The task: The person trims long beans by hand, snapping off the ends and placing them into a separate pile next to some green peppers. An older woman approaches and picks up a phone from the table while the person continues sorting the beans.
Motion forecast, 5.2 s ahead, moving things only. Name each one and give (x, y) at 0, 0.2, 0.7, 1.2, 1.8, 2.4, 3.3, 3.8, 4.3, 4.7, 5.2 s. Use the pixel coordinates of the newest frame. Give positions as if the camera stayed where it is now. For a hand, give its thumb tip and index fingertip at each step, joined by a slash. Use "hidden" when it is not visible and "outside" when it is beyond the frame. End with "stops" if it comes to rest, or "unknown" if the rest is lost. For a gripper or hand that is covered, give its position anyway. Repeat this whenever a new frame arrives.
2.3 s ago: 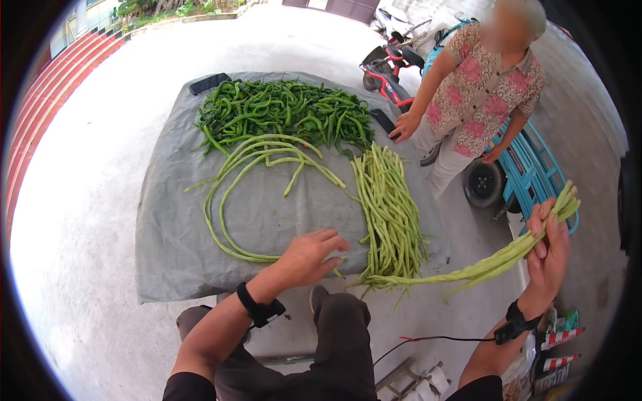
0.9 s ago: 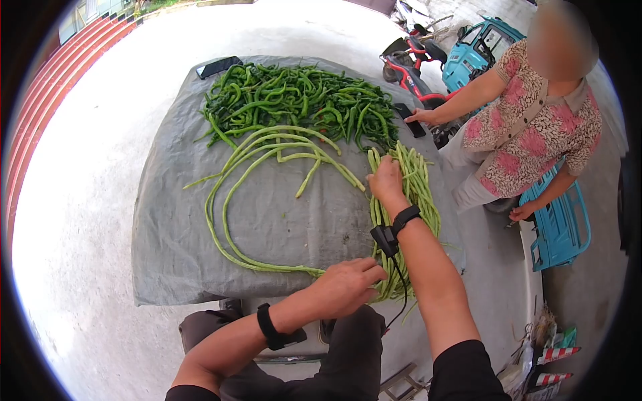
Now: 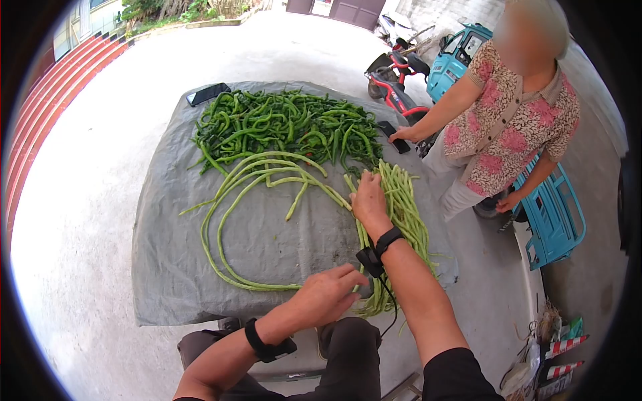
bunch of long beans: (369, 219) (367, 226) (370, 233) (370, 233) (370, 233) (370, 233) hidden hidden hidden hidden hidden
single long bean: (206, 246) (206, 246) (206, 246) (206, 246) (195, 245) (213, 258) stops
left hand: (354, 297)/(364, 283) (348, 291)/(357, 277) (263, 238)/(265, 228) (269, 286)/(270, 276) (227, 270)/(230, 260) (262, 252)/(256, 237) (262, 249)/(256, 235) (263, 238)/(259, 226) (266, 214)/(266, 191) (284, 176)/(288, 152) (281, 168)/(285, 155)
right hand: (353, 195)/(367, 176) (354, 196)/(366, 178) (333, 204)/(336, 201) (348, 201)/(348, 202) (334, 227)/(337, 227) (341, 230)/(343, 228) (345, 227)/(347, 226) (347, 224)/(350, 222) (356, 218)/(359, 217) (359, 216)/(361, 214) (367, 215)/(369, 215)

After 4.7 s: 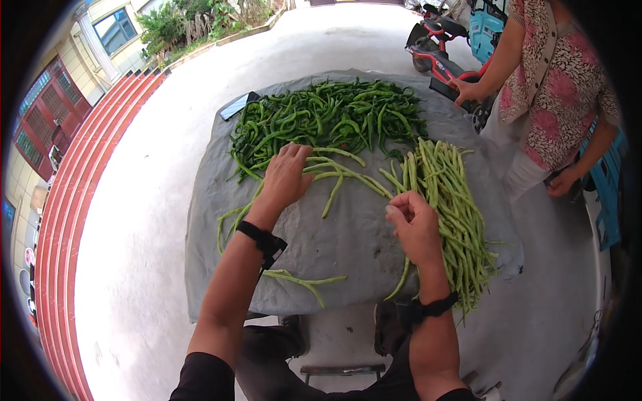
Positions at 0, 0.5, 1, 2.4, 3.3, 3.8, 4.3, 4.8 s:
bunch of long beans: (279, 168) (285, 167) (279, 158) (315, 230) (315, 233) (324, 234) (324, 241) (332, 242)
left hand: (309, 175)/(309, 149) (310, 165)/(312, 152) (296, 162)/(297, 149) (333, 250)/(330, 238) (354, 232)/(348, 225) (339, 225)/(343, 230) (333, 231)/(329, 233) (325, 223)/(334, 209)
right hand: (390, 209)/(393, 206) (399, 207)/(402, 206) (395, 214)/(398, 211) (381, 207)/(371, 203) (366, 211)/(353, 206) (348, 213)/(338, 201) (349, 210)/(338, 212) (332, 230)/(325, 226)

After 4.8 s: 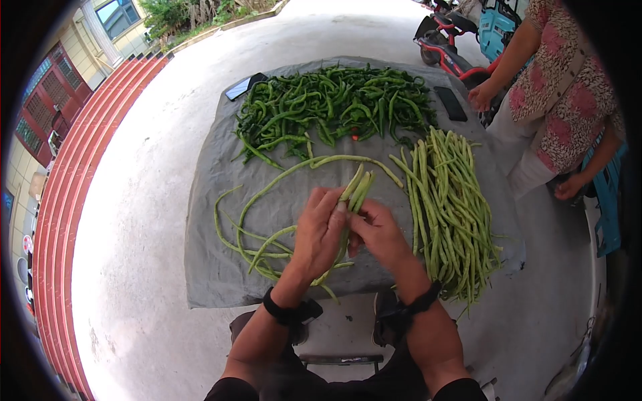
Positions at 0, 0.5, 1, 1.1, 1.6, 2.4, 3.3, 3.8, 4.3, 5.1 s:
bunch of long beans: (339, 227) (339, 225) (347, 222) (347, 222) (362, 188) (423, 188) (423, 205) (349, 240) (350, 212) (365, 207)
single long bean: (248, 204) (248, 204) (248, 204) (248, 204) (248, 204) (248, 204) (254, 195) (246, 211) (237, 223) (227, 222)
left hand: (339, 205)/(348, 191) (357, 213)/(356, 184) (358, 234)/(355, 204) (355, 233)/(352, 208) (324, 211)/(318, 202) (288, 193)/(290, 181) (316, 159)/(313, 149) (325, 179)/(319, 170) (320, 238)/(320, 229) (298, 199)/(290, 193)
right hand: (346, 212)/(338, 209) (351, 209)/(341, 203) (394, 184)/(379, 184) (400, 182)/(386, 182) (458, 171)/(446, 166) (493, 172)/(481, 168) (462, 172)/(450, 174) (372, 198)/(365, 206) (397, 182)/(380, 174) (413, 174)/(398, 170)

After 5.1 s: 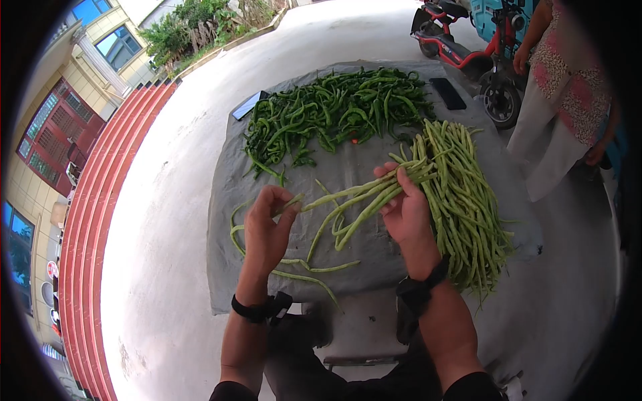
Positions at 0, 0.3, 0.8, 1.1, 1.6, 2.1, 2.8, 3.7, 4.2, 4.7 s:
bunch of long beans: (361, 206) (362, 214) (346, 218) (333, 222) (340, 202) (367, 206) (393, 193) (398, 195) (338, 216) (353, 212)
single long bean: (235, 230) (228, 228) (210, 210) (213, 213) (210, 228) (252, 242) (327, 238) (334, 237) (256, 247) (284, 254)
single long bean: (244, 255) (244, 255) (244, 255) (244, 255) (244, 255) (244, 255) (244, 255) (241, 252) (267, 251) (290, 240)
left hand: (295, 205)/(287, 199) (278, 178)/(271, 175) (300, 189)/(299, 173) (311, 194)/(308, 186) (318, 199)/(324, 187) (323, 210)/(320, 191) (324, 262)/(324, 255) (288, 206)/(279, 205) (334, 208)/(325, 205) (305, 204)/(297, 199)
right hand: (405, 168)/(389, 166) (408, 166)/(395, 167) (354, 177)/(346, 184) (329, 198)/(323, 196) (333, 199)/(329, 197) (401, 159)/(391, 157) (459, 148)/(445, 143) (444, 151)/(428, 151) (333, 193)/(329, 187) (358, 177)/(355, 183)

